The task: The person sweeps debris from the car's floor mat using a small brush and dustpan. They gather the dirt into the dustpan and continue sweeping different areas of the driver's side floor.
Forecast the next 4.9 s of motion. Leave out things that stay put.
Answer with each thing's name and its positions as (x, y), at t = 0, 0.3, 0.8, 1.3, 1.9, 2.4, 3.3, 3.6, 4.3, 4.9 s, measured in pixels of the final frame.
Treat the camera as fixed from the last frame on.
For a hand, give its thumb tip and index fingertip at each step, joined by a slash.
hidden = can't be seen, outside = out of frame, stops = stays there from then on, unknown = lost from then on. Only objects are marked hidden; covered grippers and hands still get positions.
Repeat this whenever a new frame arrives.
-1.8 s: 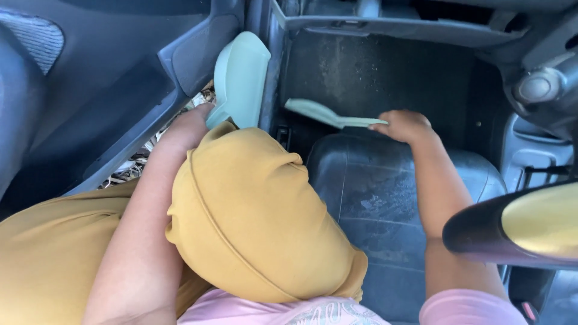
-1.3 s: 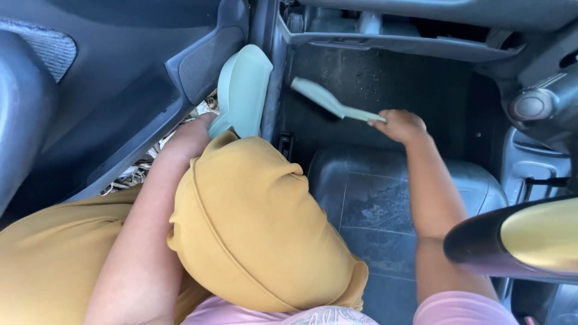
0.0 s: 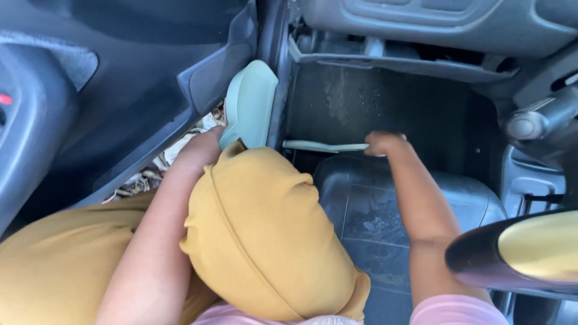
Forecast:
mint green hand brush: (332, 148) (338, 144) (345, 103) (350, 93) (348, 98) (356, 96) (331, 82) (332, 86) (316, 72) (313, 75)
left hand: (227, 136)/(232, 127) (233, 135)/(231, 131) (234, 132)/(229, 128) (237, 137)/(234, 130) (234, 150)/(230, 127) (234, 154)/(224, 129) (238, 145)/(229, 121) stops
right hand: (367, 148)/(370, 147) (347, 148)/(358, 145) (354, 114)/(362, 123) (358, 114)/(364, 121) (358, 120)/(362, 127) (359, 117)/(362, 121) (328, 92)/(326, 90) (329, 101)/(328, 98) (315, 76)/(320, 70) (321, 75)/(320, 74)

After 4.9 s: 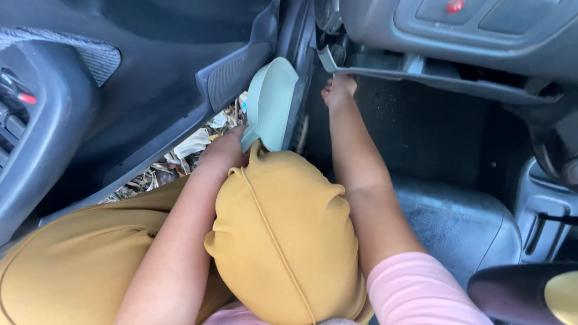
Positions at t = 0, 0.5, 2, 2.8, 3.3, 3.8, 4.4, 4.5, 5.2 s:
mint green hand brush: (331, 81) (331, 79) (364, 86) (376, 91) (386, 98) (360, 97) (370, 109) (383, 108) (365, 108)
left hand: (253, 157)/(245, 130) (249, 155)/(244, 128) (246, 158)/(240, 132) (253, 158)/(247, 131) (252, 160)/(246, 133) (249, 160)/(240, 134) (249, 152)/(245, 139) stops
right hand: (339, 81)/(338, 80) (336, 75)/(330, 77) (369, 100)/(358, 106) (376, 106)/(364, 112) (388, 112)/(381, 120) (372, 114)/(367, 123) (390, 129)/(384, 139) (397, 130)/(391, 140) (382, 131)/(377, 142)

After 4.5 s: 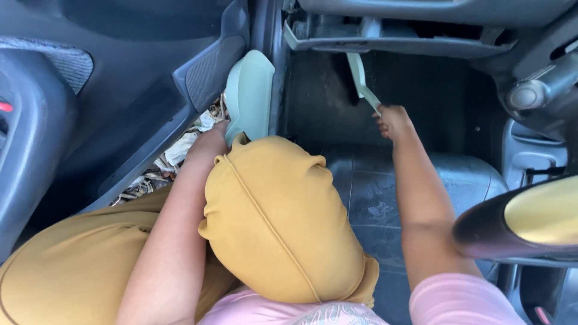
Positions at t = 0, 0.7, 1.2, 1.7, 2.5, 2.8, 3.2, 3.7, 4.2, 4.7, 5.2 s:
mint green dustpan: (249, 96) (249, 97) (250, 96) (249, 96) (245, 93) (241, 85) (239, 82) (241, 79) (247, 76) (247, 86) (244, 90)
mint green hand brush: (361, 87) (343, 89) (329, 84) (301, 83) (327, 65) (320, 68) (316, 69) (308, 64) (344, 66) (368, 81) (347, 98)
left hand: (232, 136)/(228, 126) (229, 134)/(227, 129) (227, 132)/(226, 122) (233, 144)/(226, 122) (234, 145)/(226, 123) (226, 142)/(223, 115) (222, 142)/(220, 114) (228, 142)/(222, 114) (233, 138)/(227, 108) (231, 141)/(227, 113) (228, 147)/(221, 118)
right hand: (377, 106)/(372, 117) (362, 108)/(359, 120) (341, 102)/(338, 113) (317, 100)/(314, 110) (326, 73)/(319, 84) (323, 70)/(318, 81) (320, 67)/(314, 74) (313, 68)/(308, 78) (344, 79)/(339, 89) (373, 97)/(367, 108) (365, 115)/(372, 121)

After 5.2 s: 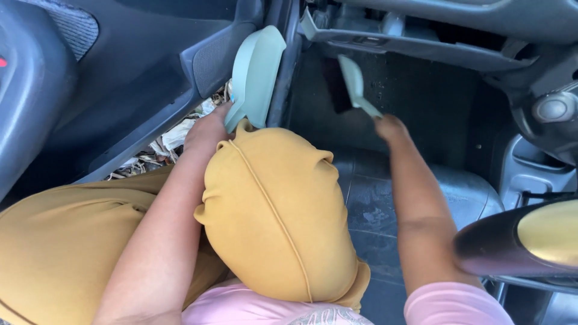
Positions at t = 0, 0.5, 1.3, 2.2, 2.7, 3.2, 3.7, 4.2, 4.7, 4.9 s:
mint green dustpan: (256, 77) (266, 79) (260, 83) (265, 80) (259, 83) (259, 80) (260, 82) (267, 78) (274, 72) (267, 76)
mint green hand brush: (357, 97) (326, 104) (354, 111) (375, 108) (392, 103) (357, 101) (331, 81) (351, 68) (354, 73) (332, 74)
left hand: (234, 132)/(230, 103) (242, 133)/(239, 105) (235, 139)/(236, 108) (235, 134)/(241, 107) (236, 138)/(236, 109) (234, 138)/(233, 107) (238, 138)/(236, 109) (245, 134)/(243, 106) (249, 129)/(248, 99) (242, 129)/(242, 97)
right hand: (373, 117)/(379, 124) (349, 123)/(357, 126) (375, 128)/(386, 132) (393, 134)/(403, 135) (401, 128)/(411, 131) (374, 120)/(382, 125) (344, 105)/(348, 114) (350, 84)/(351, 95) (341, 68)/(335, 74) (330, 59)/(328, 61)

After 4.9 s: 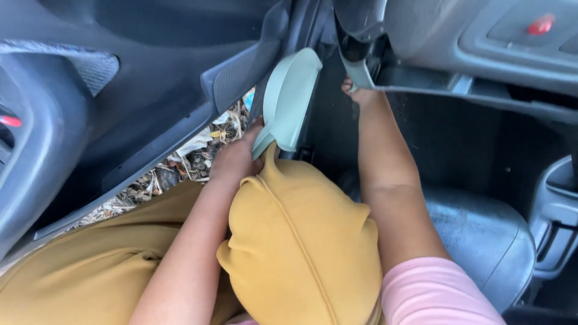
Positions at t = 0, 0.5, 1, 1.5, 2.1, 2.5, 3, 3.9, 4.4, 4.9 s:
mint green dustpan: (291, 100) (291, 99) (285, 103) (284, 107) (282, 106) (282, 104) (283, 107) (307, 100) (287, 101) (297, 100)
mint green hand brush: (353, 88) (381, 89) (368, 82) (373, 95) (383, 93) (377, 86) (376, 93) (461, 142) (441, 145) (436, 136)
left hand: (262, 158)/(262, 121) (263, 159)/(263, 123) (258, 165)/(258, 131) (253, 165)/(256, 132) (253, 168)/(255, 134) (254, 168)/(254, 135) (253, 170)/(254, 136) (256, 140)/(284, 108) (239, 144)/(267, 115) (252, 140)/(281, 108)
right hand: (352, 71)/(350, 74) (385, 91)/(375, 89) (373, 79)/(369, 77) (381, 87)/(375, 86) (390, 86)/(384, 86) (387, 77)/(378, 78) (389, 82)/(384, 80) (460, 170)/(468, 169) (443, 167)/(444, 166) (441, 161)/(438, 156)

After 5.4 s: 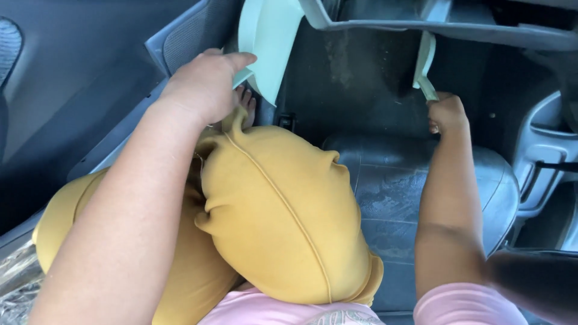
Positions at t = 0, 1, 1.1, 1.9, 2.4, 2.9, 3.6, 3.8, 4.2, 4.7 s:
mint green dustpan: (268, 45) (274, 35) (278, 34) (271, 29) (277, 29) (271, 26) (269, 28) (265, 29) (265, 30) (256, 33)
mint green hand brush: (421, 79) (407, 75) (422, 78) (419, 122) (377, 89) (380, 92) (387, 86) (428, 101) (399, 83) (457, 100)
left hand: (229, 93)/(254, 55) (237, 84)/(263, 44) (236, 83)/(264, 43) (232, 83)/(252, 51) (233, 81)/(256, 47) (228, 81)/(251, 47) (227, 82)/(251, 48) (222, 85)/(245, 48) (225, 88)/(245, 51) (212, 89)/(238, 52)
right hand: (432, 106)/(426, 99) (411, 102)/(406, 103) (421, 109)/(422, 104) (367, 111)/(379, 106) (359, 92)/(358, 94) (358, 96)/(353, 95) (368, 94)/(365, 97) (400, 100)/(400, 100) (381, 103)/(383, 106) (459, 121)/(463, 120)

